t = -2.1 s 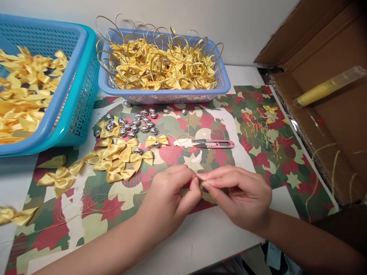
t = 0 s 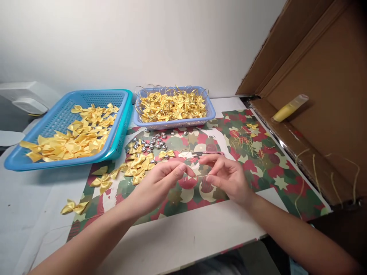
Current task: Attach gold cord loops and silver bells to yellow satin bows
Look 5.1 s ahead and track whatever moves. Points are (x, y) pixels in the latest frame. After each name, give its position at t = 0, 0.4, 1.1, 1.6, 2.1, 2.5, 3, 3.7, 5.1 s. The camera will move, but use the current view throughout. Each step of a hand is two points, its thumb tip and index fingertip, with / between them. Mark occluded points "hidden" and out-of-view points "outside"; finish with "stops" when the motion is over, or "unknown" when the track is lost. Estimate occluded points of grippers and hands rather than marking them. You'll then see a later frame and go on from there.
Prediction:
thin gold thread: (187, 170) (186, 166) (193, 180) (194, 180) (192, 175) (193, 173) (197, 176) (196, 174) (190, 174)
small sewing needle: (204, 176) (201, 182) (196, 182) (197, 179) (201, 173) stops
left hand: (188, 164)/(192, 182) (185, 161)/(194, 175) (190, 169)/(198, 167) (195, 178)/(189, 189) (192, 174)/(189, 184) (193, 171)/(190, 182) (199, 176)/(198, 187) (198, 172)/(196, 183) (189, 171)/(190, 181)
right hand: (205, 178)/(210, 180) (200, 184)/(207, 187) (195, 182)/(200, 186) (197, 181)/(203, 183) (201, 175)/(207, 177) (201, 176)/(205, 178) (200, 174)/(205, 175) (200, 171)/(201, 172) (202, 175)/(201, 176)

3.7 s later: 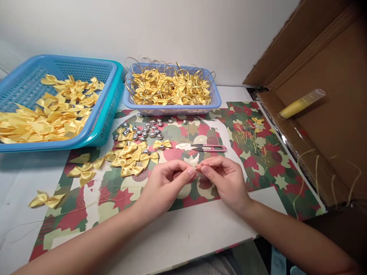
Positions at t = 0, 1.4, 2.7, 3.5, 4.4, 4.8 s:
thin gold thread: (196, 170) (189, 169) (192, 173) stops
small sewing needle: (199, 168) (199, 170) (198, 174) stops
left hand: (199, 168)/(195, 179) (188, 165)/(188, 177) (191, 171)/(186, 186) (189, 173)/(186, 187) (189, 176)/(187, 189) (189, 177)/(186, 189)
right hand: (201, 167)/(202, 168) (202, 171)/(202, 173) (204, 177)/(203, 178) (202, 178)/(200, 180) (202, 175)/(202, 177) (201, 176)/(202, 176)

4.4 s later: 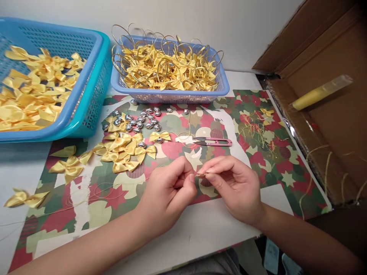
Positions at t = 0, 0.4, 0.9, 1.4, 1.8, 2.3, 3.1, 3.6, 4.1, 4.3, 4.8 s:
thin gold thread: (194, 175) (194, 175) (194, 175) (192, 168) (184, 153) (193, 166) (194, 167) (197, 173) (198, 173) (198, 170) (201, 171)
small sewing needle: (201, 175) (201, 175) (201, 176) (200, 174) (203, 167) (202, 167) (204, 168) (203, 173) (206, 171) (205, 171) (208, 166)
left hand: (191, 174)/(189, 190) (191, 176)/(188, 190) (190, 177)/(186, 190) (190, 161)/(186, 179) (182, 151)/(184, 160) (191, 160)/(190, 172) (192, 166)/(194, 163) (196, 170)/(193, 184) (200, 167)/(193, 182) (197, 164)/(192, 181) (202, 167)/(198, 182)
right hand: (206, 174)/(208, 178) (206, 175)/(208, 177) (206, 175)/(207, 178) (204, 174)/(208, 178) (208, 166)/(210, 169) (207, 167)/(209, 171) (208, 169)/(210, 174) (206, 172)/(209, 178) (207, 173)/(211, 174) (204, 177)/(210, 168) (204, 172)/(204, 171)

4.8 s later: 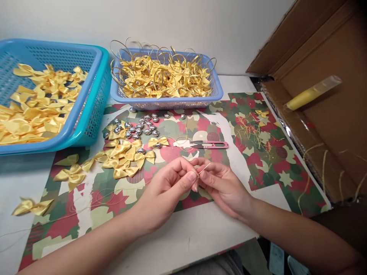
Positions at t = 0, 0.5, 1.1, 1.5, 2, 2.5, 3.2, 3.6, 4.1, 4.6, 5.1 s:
thin gold thread: (197, 174) (197, 175) (195, 179) (196, 179) (195, 180) (195, 180) (195, 179) (195, 180) (194, 179) (194, 177) (170, 151)
small sewing needle: (203, 170) (204, 172) (201, 178) (201, 179) (200, 179) (200, 178) (199, 180) (199, 180) (199, 180) (199, 179) (194, 169)
left hand: (198, 170)/(194, 185) (197, 171)/(194, 185) (197, 181)/(189, 190) (196, 183)/(188, 193) (196, 183)/(188, 193) (194, 181)/(186, 190) (191, 183)/(184, 192) (189, 181)/(183, 191) (191, 181)/(185, 190) (191, 181)/(185, 189) (168, 151)/(171, 161)
right hand: (199, 175)/(200, 175) (205, 172)/(207, 171) (203, 180)/(203, 182) (203, 180)/(202, 184) (204, 179)/(202, 186) (204, 179)/(203, 183) (204, 180)/(202, 187) (203, 180)/(202, 186) (203, 180)/(201, 186) (203, 179)/(201, 184) (197, 169)/(198, 172)

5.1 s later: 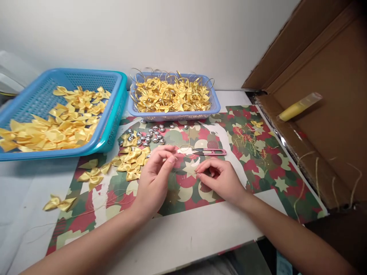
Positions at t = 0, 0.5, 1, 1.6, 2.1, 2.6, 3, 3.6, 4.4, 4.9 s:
pink thread snips: (210, 152) (207, 151) (198, 168) (199, 169) (207, 148) (204, 148) hidden hidden hidden hidden
thin gold thread: (175, 157) (184, 166) (184, 167) (185, 170) (184, 160) (188, 173) (192, 189) hidden (134, 117) (135, 93)
small sewing needle: (196, 173) hidden hidden hidden hidden hidden hidden hidden hidden (138, 90)
left hand: (174, 156)/(176, 165) (187, 165)/(183, 173) (189, 167)/(184, 174) (191, 169)/(185, 176) (186, 161)/(187, 153) unknown
right hand: (198, 173)/(199, 176) (207, 153)/(209, 152) (200, 167)/(200, 171) (199, 167)/(201, 172) (209, 149)/(210, 149) (195, 171)/(198, 168) (197, 167)/(202, 174) unknown

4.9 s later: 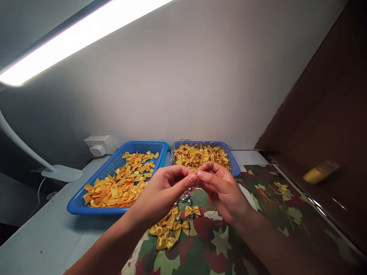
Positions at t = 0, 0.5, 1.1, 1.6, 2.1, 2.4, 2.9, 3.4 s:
left hand: (200, 176)/(197, 186) (200, 173)/(195, 185) (198, 175)/(191, 190) (201, 174)/(197, 189) (199, 176)/(192, 193) stops
right hand: (198, 171)/(204, 171) (202, 168)/(206, 169) (200, 176)/(204, 176) (205, 175)/(207, 176) (203, 179)/(206, 179) (203, 180)/(204, 180) stops

